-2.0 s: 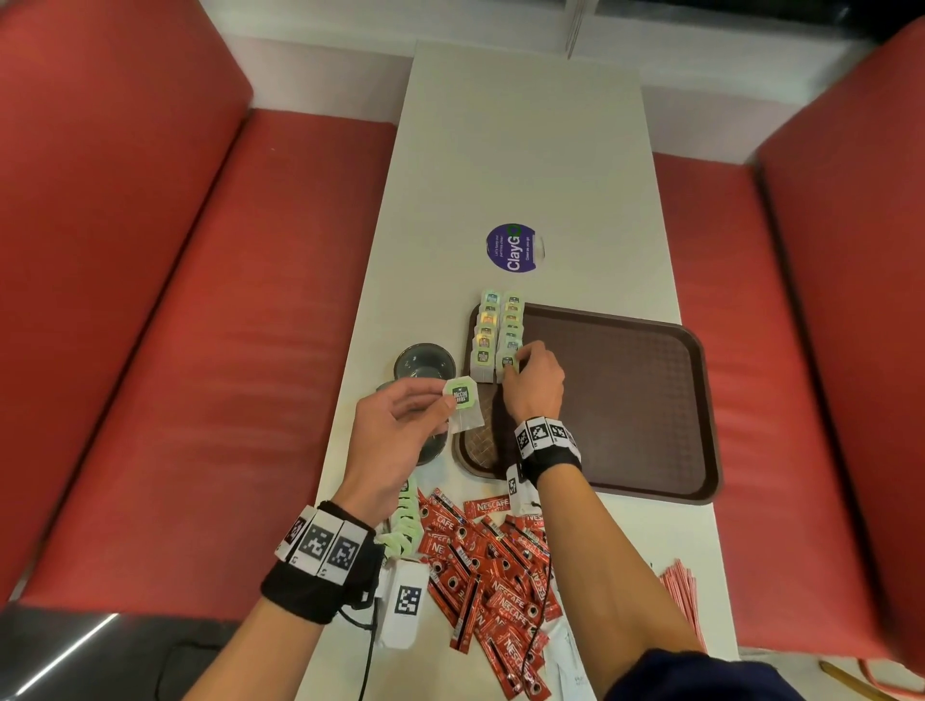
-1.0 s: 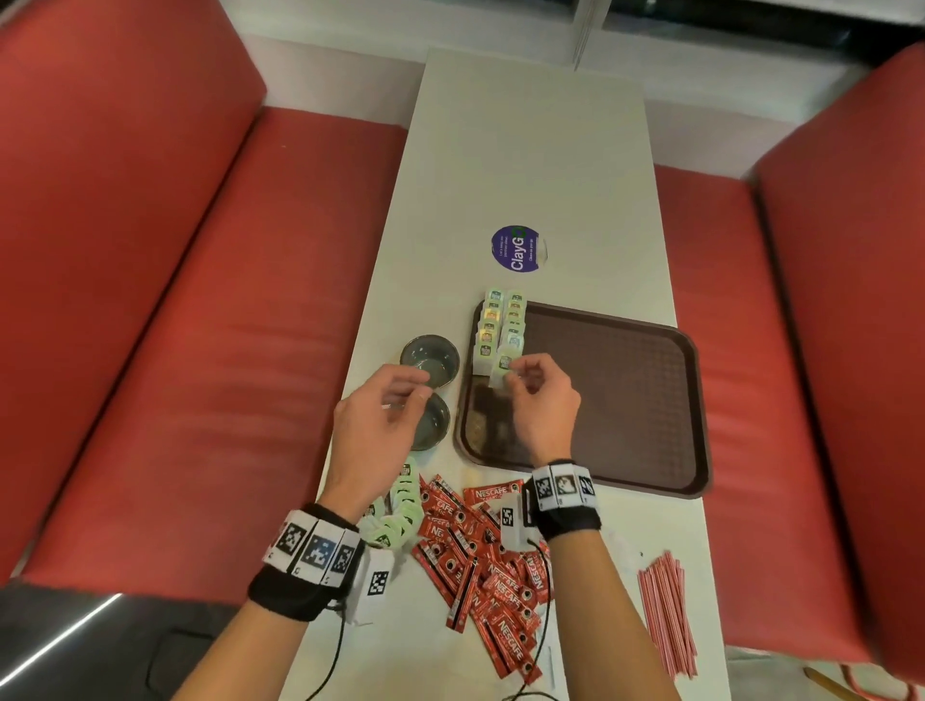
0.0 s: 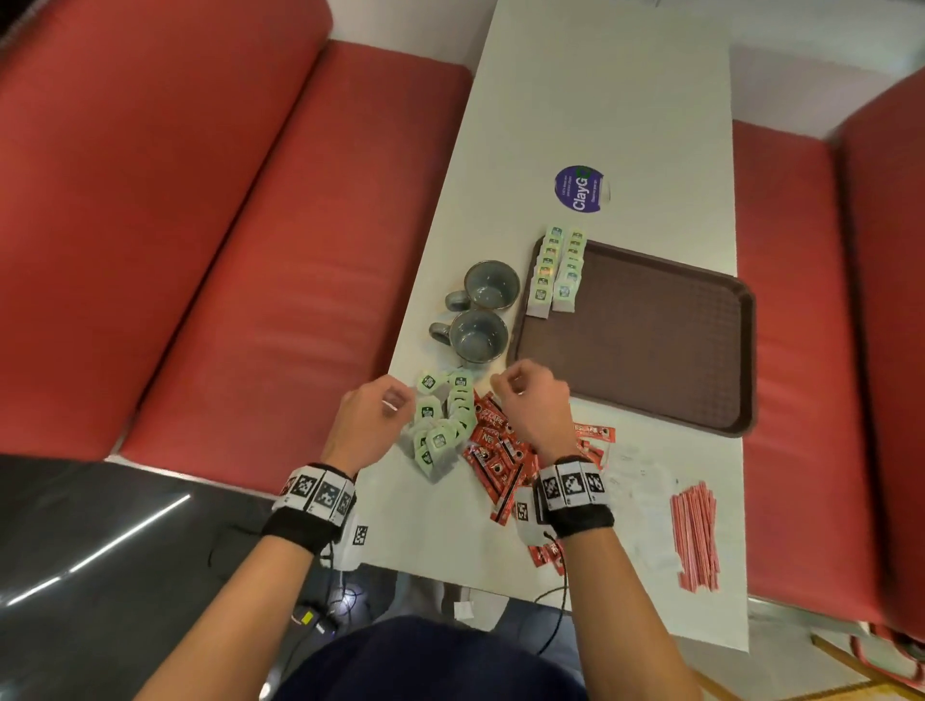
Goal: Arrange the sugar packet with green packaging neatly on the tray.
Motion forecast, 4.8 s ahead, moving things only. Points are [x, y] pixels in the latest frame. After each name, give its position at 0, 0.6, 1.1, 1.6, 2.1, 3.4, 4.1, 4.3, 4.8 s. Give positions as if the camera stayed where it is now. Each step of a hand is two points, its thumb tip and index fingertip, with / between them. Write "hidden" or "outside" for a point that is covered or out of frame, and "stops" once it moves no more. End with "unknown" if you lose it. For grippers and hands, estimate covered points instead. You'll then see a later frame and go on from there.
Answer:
bunch of green sugar packets: [458, 409] [448, 436] [445, 442] [506, 387] [505, 366] [471, 338] stops
green sugar packet: hidden hidden hidden hidden [558, 371] [568, 295] stops
left hand: [412, 404]/[414, 401] [436, 468]/[430, 431] [451, 464]/[429, 413] [531, 395]/[538, 391] [539, 386]/[546, 364] [490, 341]/[501, 340] [494, 340]/[504, 335] [491, 338]/[500, 334] [487, 340]/[498, 331]
right hand: [497, 372]/[501, 381] [467, 439]/[471, 434] [505, 427]/[507, 424] [527, 396]/[527, 393] [552, 370]/[561, 372] [561, 308]/[574, 304] [562, 303]/[584, 293] [577, 291]/[588, 281] [586, 287]/[590, 272]

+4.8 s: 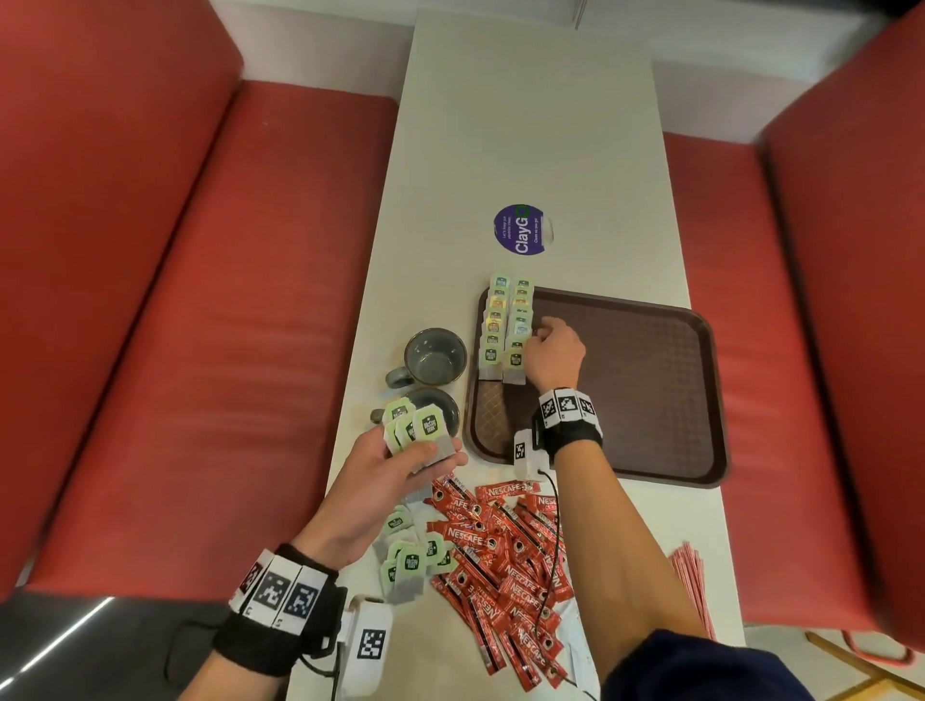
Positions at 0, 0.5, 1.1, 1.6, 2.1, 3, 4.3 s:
bunch of green sugar packets: [416, 429] [435, 441] [444, 451] [419, 445] [401, 448] [435, 438] [444, 447]
green sugar packet: hidden [474, 441] [496, 444] [507, 376] [489, 375] [492, 389] [492, 389]
green sugar packet: hidden hidden hidden hidden hidden [459, 445] [516, 382]
left hand: [431, 444]/[443, 427] [462, 455]/[471, 429] [480, 470]/[484, 447] [454, 461]/[451, 441] [430, 466]/[430, 448] [445, 457]/[462, 429] [455, 465]/[446, 448]
right hand: [539, 343]/[541, 323] [494, 434]/[487, 432] [499, 466]/[517, 461] [509, 386]/[518, 386] [496, 385]/[502, 384] [493, 409]/[479, 419] [521, 386]/[532, 385]

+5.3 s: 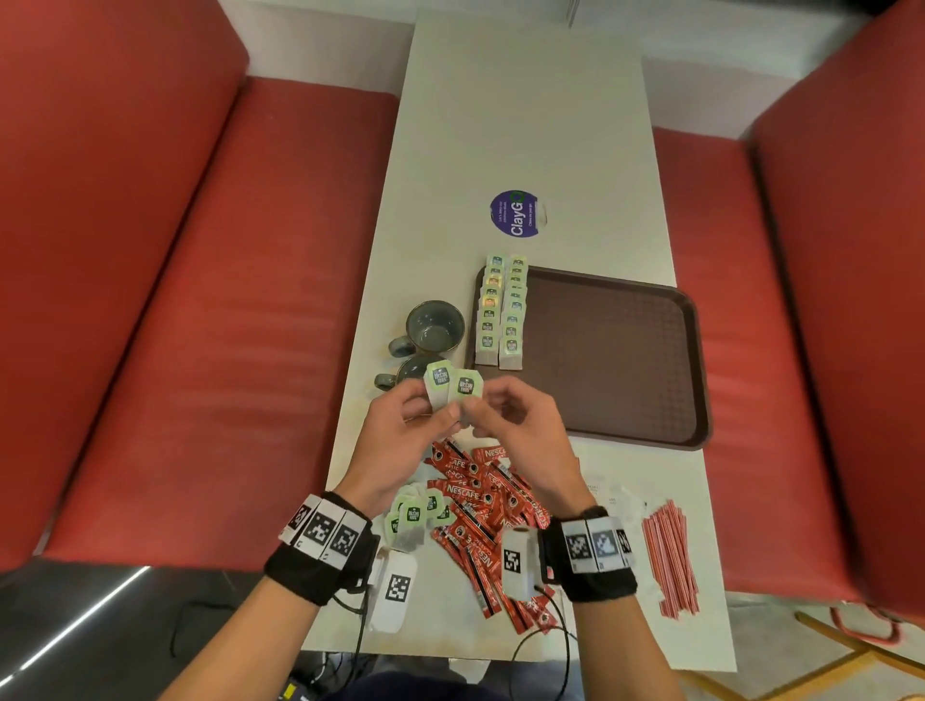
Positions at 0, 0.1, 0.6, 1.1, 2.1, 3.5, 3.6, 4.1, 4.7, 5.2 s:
green sugar packet: [465, 387] [470, 392] [495, 359] [485, 357] [484, 359] hidden hidden hidden hidden hidden
green sugar packet: hidden [440, 384] [438, 390] [434, 393] [440, 391] [485, 370] stops
left hand: [456, 411]/[450, 387] [454, 409]/[451, 390] [440, 404]/[427, 395] [437, 409]/[420, 401] [442, 406]/[426, 398] [373, 447]/[374, 435] [372, 452]/[372, 443] [363, 461]/[366, 451] [378, 516]/[375, 514] [392, 538]/[389, 511]
right hand: [472, 399]/[471, 394] [473, 409]/[472, 399] [506, 366]/[516, 358] [500, 364]/[501, 361] [507, 362]/[511, 345] [494, 384]/[503, 380] [495, 385]/[502, 381] [491, 387]/[487, 373] [433, 501]/[440, 498] [415, 516]/[426, 507]

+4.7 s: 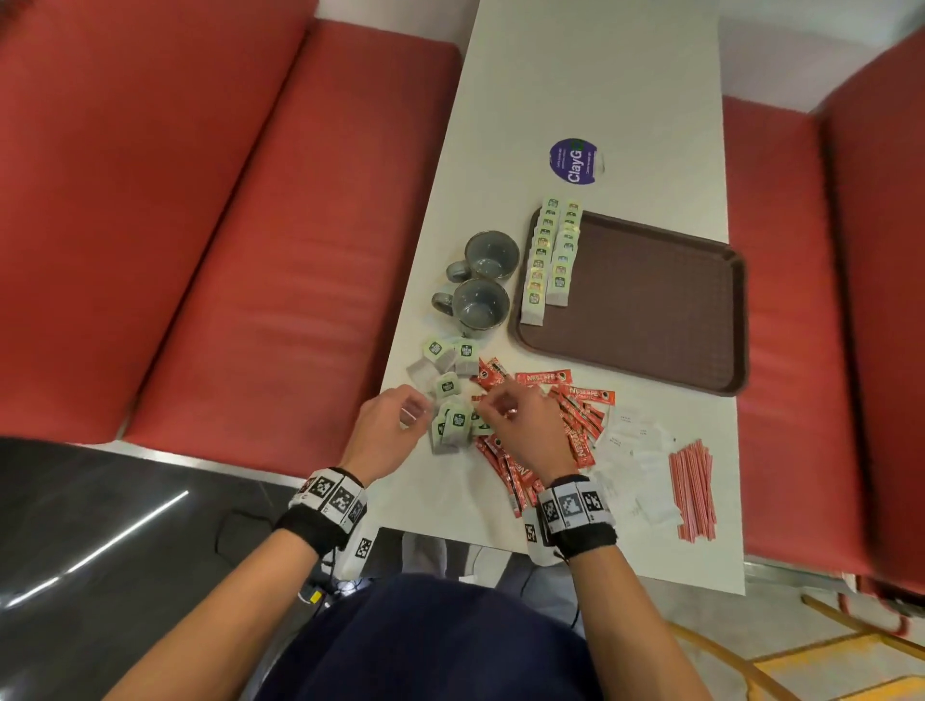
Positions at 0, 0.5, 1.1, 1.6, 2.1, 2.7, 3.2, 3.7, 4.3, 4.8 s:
small stack of green sugar packets: [451, 425] [451, 429] [482, 386] [495, 361] [494, 346] [478, 340] [480, 335] [485, 320] [492, 324] [478, 330]
green sugar packet: hidden hidden hidden [527, 355] [579, 319] [561, 297] [558, 295] [570, 280] [570, 280] hidden
green sugar packet: hidden hidden hidden hidden hidden hidden hidden [504, 318] [553, 315] [555, 310]
left hand: [429, 414]/[427, 412] [439, 437]/[438, 413] [488, 374]/[485, 351] [521, 371]/[533, 353] [523, 346]/[519, 345] [503, 341]/[501, 335] [491, 349]/[501, 331] [502, 327]/[514, 316] [519, 318]/[517, 323] [476, 332]/[487, 320]
right hand: [480, 404]/[486, 404] [461, 420]/[471, 414] [493, 390]/[493, 388] [541, 352]/[558, 339] [582, 331]/[589, 327] [570, 311]/[572, 302] [574, 314]/[565, 303] [544, 285]/[536, 294] [564, 325]/[572, 321] [563, 317]/[570, 315]

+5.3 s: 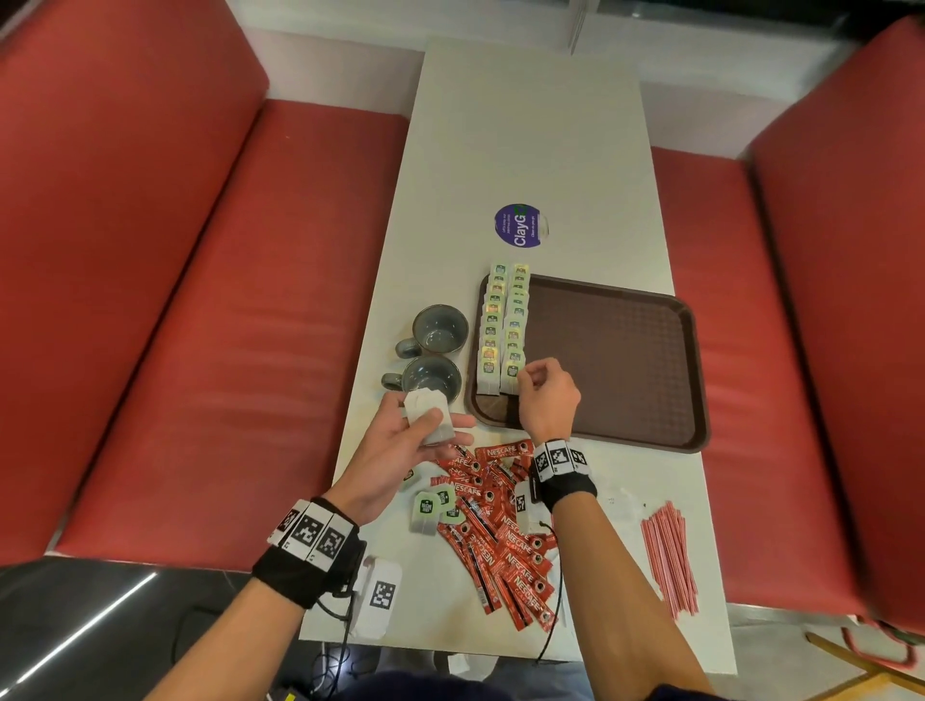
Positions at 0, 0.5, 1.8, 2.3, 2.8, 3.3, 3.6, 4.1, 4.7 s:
small stack of green sugar packets: [428, 413] [453, 413] hidden hidden hidden hidden hidden hidden hidden
green sugar packet: hidden hidden [506, 376] [500, 385] [494, 383] [488, 384] [488, 379] [488, 371] [487, 361]
green sugar packet: hidden hidden [543, 381] [524, 387] [516, 384] [511, 384] [513, 381] [512, 373] [512, 362]
left hand: [435, 410]/[433, 400] [467, 415]/[456, 427] [520, 372]/[512, 375] [491, 378]/[498, 364] [489, 362]/[494, 351] [506, 444]/[494, 398] [508, 437]/[496, 387] [509, 428]/[494, 373] [505, 425]/[493, 361]
right hand: [522, 375]/[523, 375] [466, 434]/[469, 429] [541, 381]/[543, 381] [526, 387]/[525, 377] [528, 383]/[522, 368] [515, 391]/[525, 386] [515, 389]/[519, 375] [515, 382]/[519, 363] [513, 370]/[518, 349]

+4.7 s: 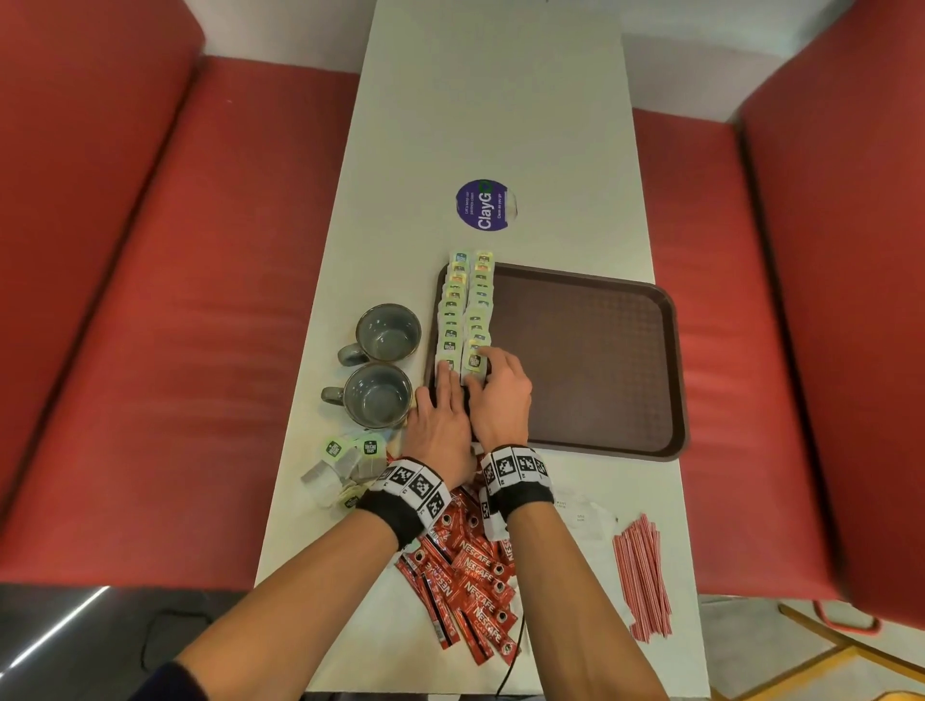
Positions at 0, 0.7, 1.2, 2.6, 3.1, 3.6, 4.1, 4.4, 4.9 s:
handful of green sugar packets: [351, 455] [351, 455] [351, 455] [346, 486] [345, 480] [340, 477] [344, 470] stops
green sugar packet: hidden hidden hidden [399, 507] [447, 395] [441, 383] [442, 379] [432, 384] [418, 405]
left hand: [465, 438]/[451, 367] [458, 451]/[449, 373] [456, 470]/[456, 402] [341, 494]/[342, 489] [344, 485]/[359, 471] [341, 482]/[349, 465] [347, 476]/[354, 467] [345, 473]/[355, 464] [368, 464]/[371, 469]
right hand: [473, 376]/[479, 351] [496, 331]/[485, 315] [493, 360]/[484, 353] [409, 491]/[413, 475] [459, 387]/[454, 377] [461, 379]/[459, 365] [447, 392]/[446, 376] [428, 389]/[436, 383] [380, 496]/[402, 468]

